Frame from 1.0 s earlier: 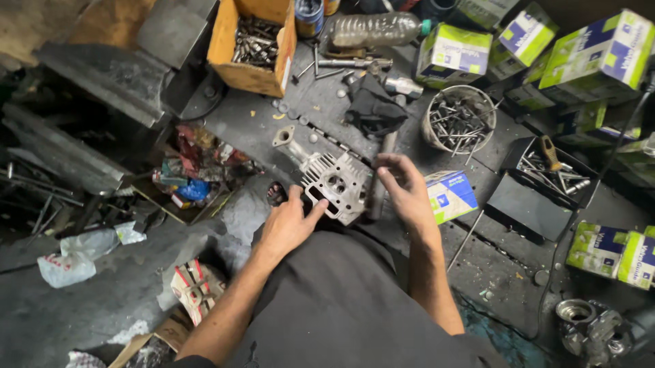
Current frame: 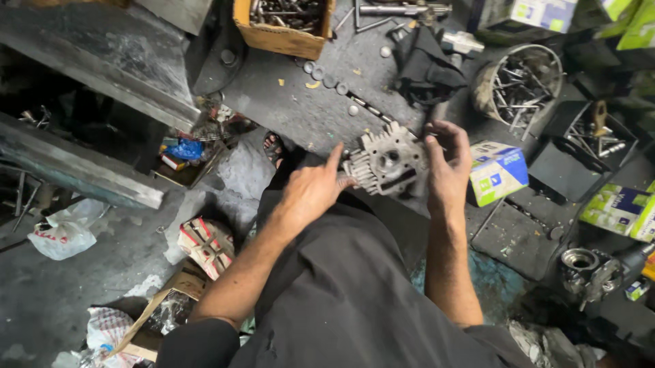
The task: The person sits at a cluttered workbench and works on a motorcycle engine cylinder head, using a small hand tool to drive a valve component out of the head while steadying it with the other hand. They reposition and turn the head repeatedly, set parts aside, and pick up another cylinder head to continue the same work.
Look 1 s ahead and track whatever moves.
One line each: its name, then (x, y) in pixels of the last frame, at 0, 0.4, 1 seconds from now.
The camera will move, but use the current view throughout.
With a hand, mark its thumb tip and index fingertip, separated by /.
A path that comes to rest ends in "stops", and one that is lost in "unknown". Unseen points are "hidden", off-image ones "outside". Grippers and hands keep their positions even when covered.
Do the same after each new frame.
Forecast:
finned aluminum cylinder head: (387, 163) (395, 165) (372, 154)
left hand: (354, 182)/(334, 144) (369, 186)/(356, 139) (371, 187)/(358, 166)
right hand: (429, 138)/(437, 123) (435, 148)/(452, 130) (427, 160)/(440, 137)

